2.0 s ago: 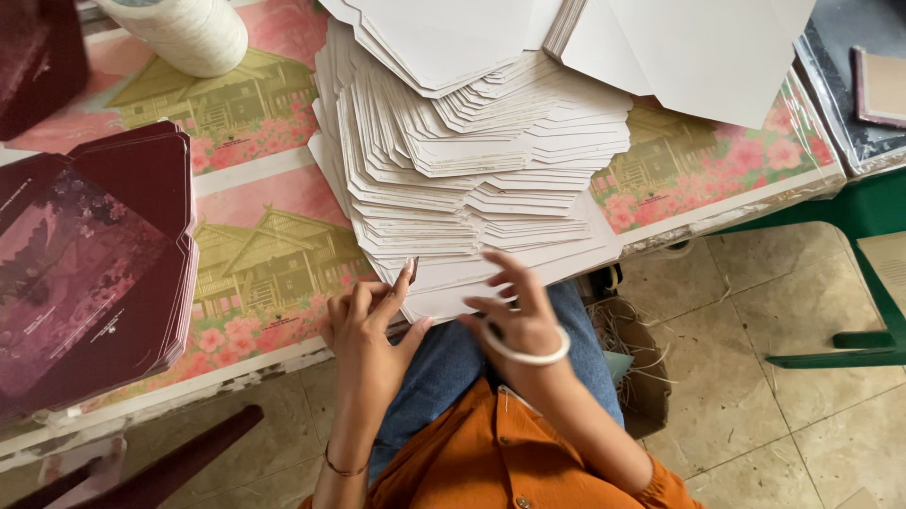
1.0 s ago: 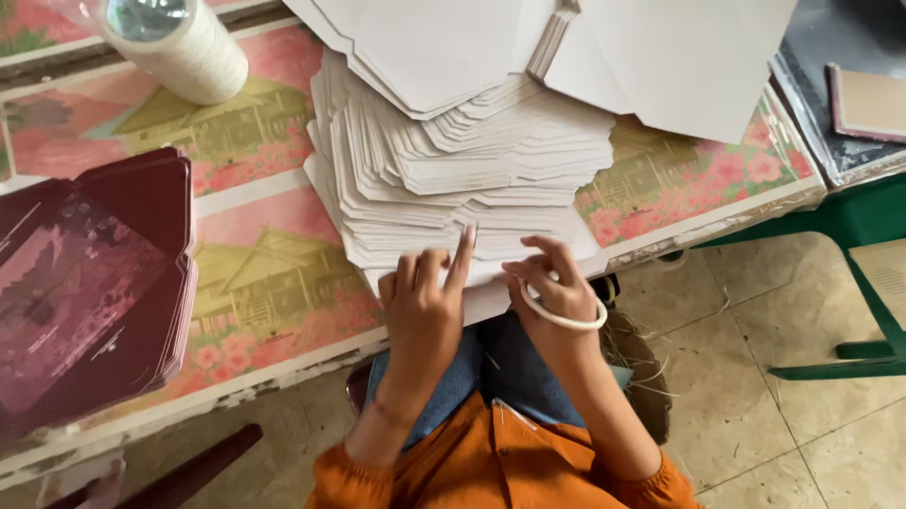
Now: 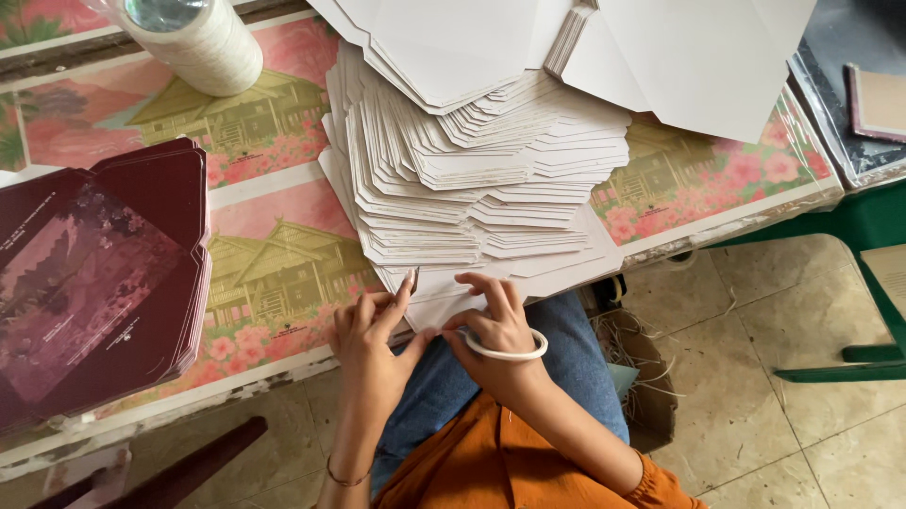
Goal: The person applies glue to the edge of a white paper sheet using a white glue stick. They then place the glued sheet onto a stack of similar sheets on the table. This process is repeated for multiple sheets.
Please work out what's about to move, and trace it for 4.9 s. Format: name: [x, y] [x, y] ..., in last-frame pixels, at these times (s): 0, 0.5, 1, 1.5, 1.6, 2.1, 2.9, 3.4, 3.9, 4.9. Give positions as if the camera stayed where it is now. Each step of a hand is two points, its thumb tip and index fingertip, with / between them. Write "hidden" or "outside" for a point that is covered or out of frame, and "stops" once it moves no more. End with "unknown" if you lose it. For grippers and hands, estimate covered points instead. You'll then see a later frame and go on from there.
thin white tape roll: [505, 344] [581, 314] [603, 309] [579, 313] [575, 319] [514, 338] [580, 321] [587, 299] [575, 331] [584, 316]
left hand: [431, 331]/[413, 278] [441, 330]/[409, 265] [491, 218]/[514, 190] [484, 305]/[499, 280] [490, 298]/[503, 274] [420, 324]/[414, 279] [486, 319]/[475, 275] [476, 237]/[504, 208] [489, 301]/[509, 273] [441, 332]/[427, 285]
right hand: [446, 328]/[449, 328] [523, 299]/[534, 300] [539, 261]/[549, 264] [527, 283]/[527, 281] [522, 288]/[523, 287] [449, 333]/[454, 333] [524, 298]/[541, 299] [535, 264]/[534, 264] [516, 296]/[521, 300] [524, 296]/[540, 294]

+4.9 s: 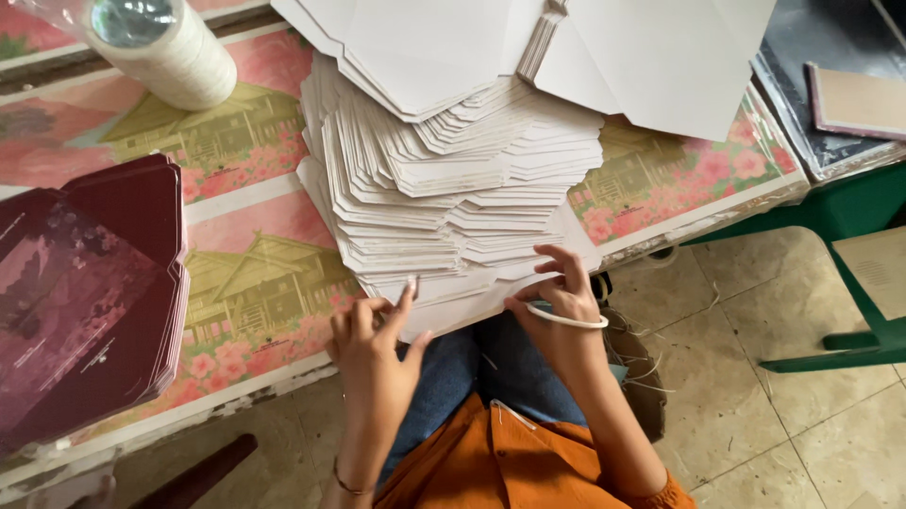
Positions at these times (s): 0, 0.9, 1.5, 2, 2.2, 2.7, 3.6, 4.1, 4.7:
thin white tape roll: [566, 315] [562, 312] [502, 348] [568, 322] [569, 314] [590, 303] [553, 321] [526, 337] [540, 333]
stack of white envelope sheets: [447, 173] [447, 173] [447, 173] [447, 173] [447, 173] [455, 154] [451, 171] stops
left hand: [426, 337]/[411, 291] [461, 309]/[474, 284] [410, 330]/[404, 285] [420, 338]/[404, 287] [438, 331]/[427, 283] [457, 226]/[494, 199] [424, 317]/[444, 295] [405, 326]/[402, 273] [419, 337]/[395, 285]
right hand: [507, 298]/[522, 296] [509, 282]/[513, 283] [438, 340]/[443, 338] [506, 306]/[517, 304] [512, 296]/[524, 299] [532, 260]/[534, 257] [506, 288]/[507, 288] [466, 325]/[468, 319] [478, 319]/[488, 316]

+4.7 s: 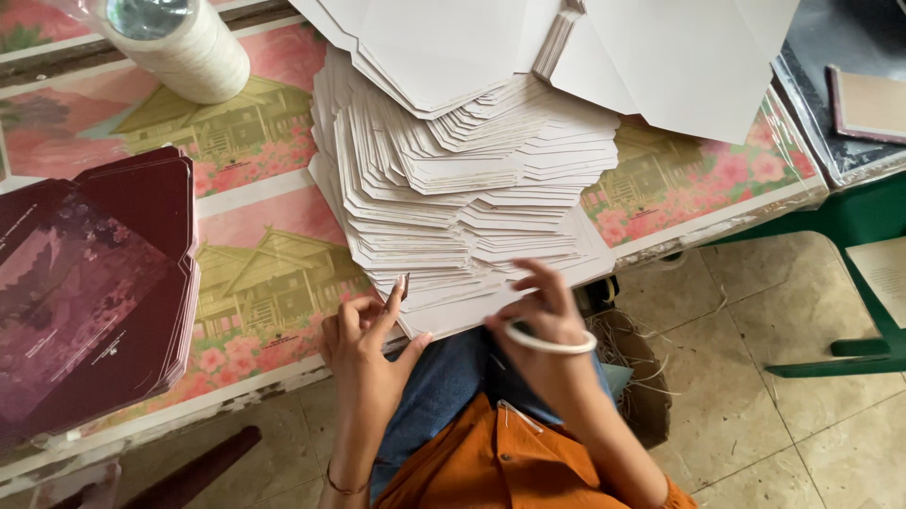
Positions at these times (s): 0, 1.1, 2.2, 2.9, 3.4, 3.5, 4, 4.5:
thin white tape roll: [551, 336] [571, 313] [586, 315] [593, 303] [567, 320] [571, 333] [491, 347] [569, 319]
left hand: [427, 337]/[404, 284] [478, 306]/[495, 285] [424, 337]/[394, 275] [466, 231]/[506, 198] [486, 308]/[499, 288] [477, 312]/[498, 289] [420, 342]/[394, 277] [435, 331]/[411, 275]
right hand: [488, 321]/[498, 318] [516, 286]/[519, 285] [521, 300]/[536, 301] [533, 267]/[537, 263] [509, 294]/[517, 297] [507, 306]/[512, 308] [430, 333]/[438, 332] [514, 302]/[523, 304]

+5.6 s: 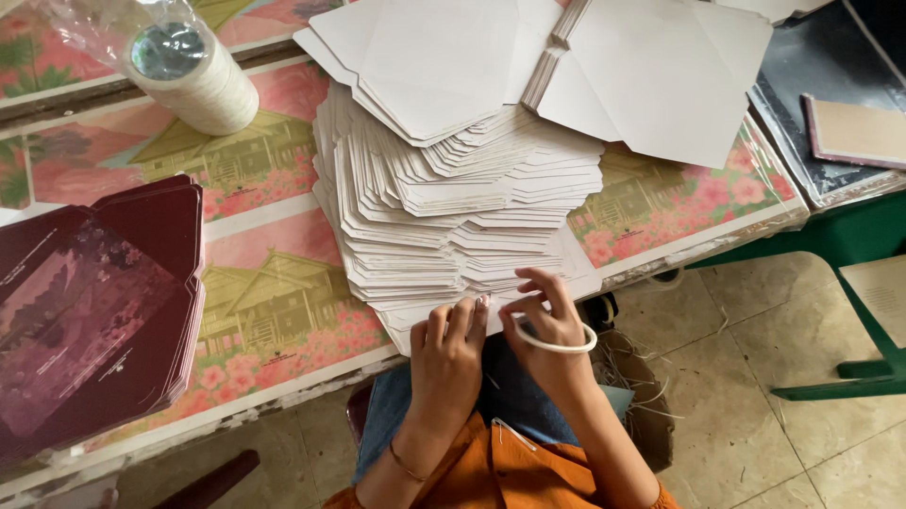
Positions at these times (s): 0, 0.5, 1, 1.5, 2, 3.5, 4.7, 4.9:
thin white tape roll: [555, 335] [518, 353] [507, 362] [563, 331] [559, 313] [558, 336] [556, 354] [563, 342]
left hand: [471, 328]/[484, 302] [416, 341]/[400, 294] [417, 351]/[398, 298] [479, 340]/[466, 293] [443, 283]/[468, 259] [445, 346]/[427, 292] [471, 327]/[486, 306] [461, 332]/[475, 318]
right hand: [504, 308]/[508, 310] [458, 348]/[461, 347] [449, 344]/[456, 331] [510, 314]/[524, 315] [507, 287]/[510, 273] [505, 319]/[520, 320] [504, 323]/[505, 324] [513, 312]/[515, 308]

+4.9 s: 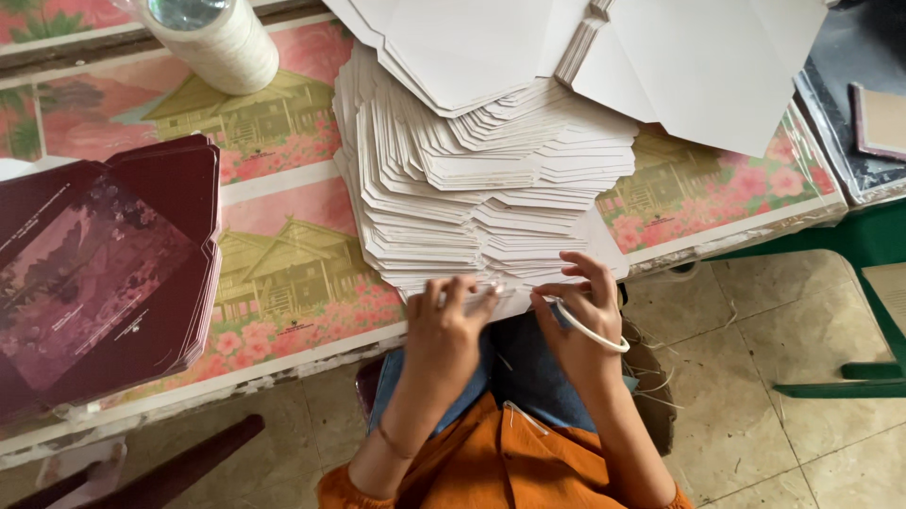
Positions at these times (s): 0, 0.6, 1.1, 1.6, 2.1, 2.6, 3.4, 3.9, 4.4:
thin white tape roll: [587, 325] [516, 344] [582, 328] [601, 313] [587, 308] [569, 334] [595, 312] [621, 300] [574, 318]
left hand: [480, 310]/[495, 297] [427, 326]/[410, 266] [437, 336]/[418, 270] [530, 319]/[527, 274] [474, 297]/[491, 275] [432, 307]/[449, 267] [441, 326]/[425, 271] [510, 238]/[538, 208] [501, 311]/[512, 296]
right hand: [536, 292]/[539, 288] [455, 333]/[463, 329] [519, 308]/[532, 305] [535, 284]/[552, 284] [534, 282]/[535, 281] [510, 309]/[511, 305] [536, 296]/[548, 298] [549, 263]/[565, 264] [523, 297]/[532, 303]

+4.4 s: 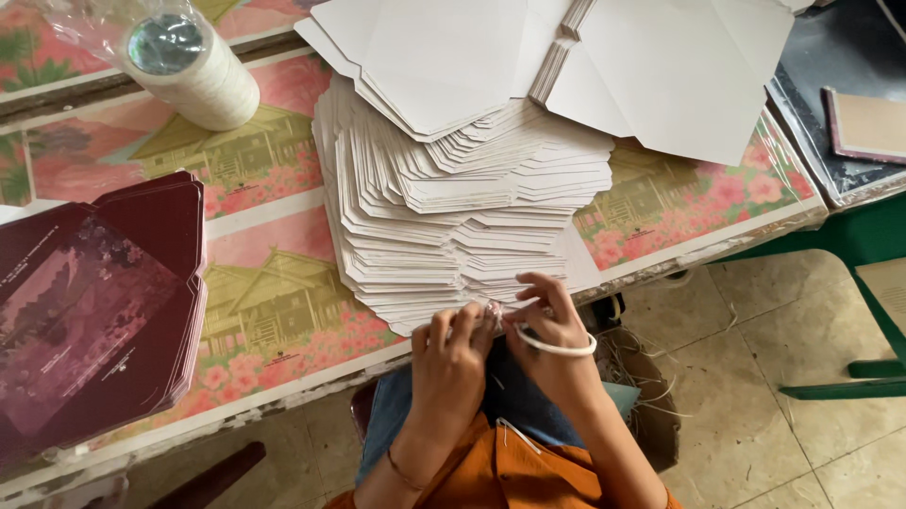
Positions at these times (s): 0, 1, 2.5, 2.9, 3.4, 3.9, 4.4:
thin white tape roll: [556, 338] [628, 76] [666, 256] [639, 335] [672, 330] [790, 273] [677, 263]
stack of white envelope sheets: [456, 188] [453, 150] [456, 292] [465, 304] [472, 285] [426, 138] [432, 258]
left hand: [485, 332]/[496, 317] [406, 103]/[331, 53] [385, 316]/[324, 241] [396, 318]/[342, 231] [361, 291]/[293, 239] [310, 293]/[249, 233] [338, 313]/[248, 230]
right hand: [505, 318]/[514, 324] [590, 56]/[611, 42] [592, 235]/[629, 206] [584, 313]/[599, 275] [581, 334]/[651, 269] [650, 236]/outside [592, 255]/[631, 186]

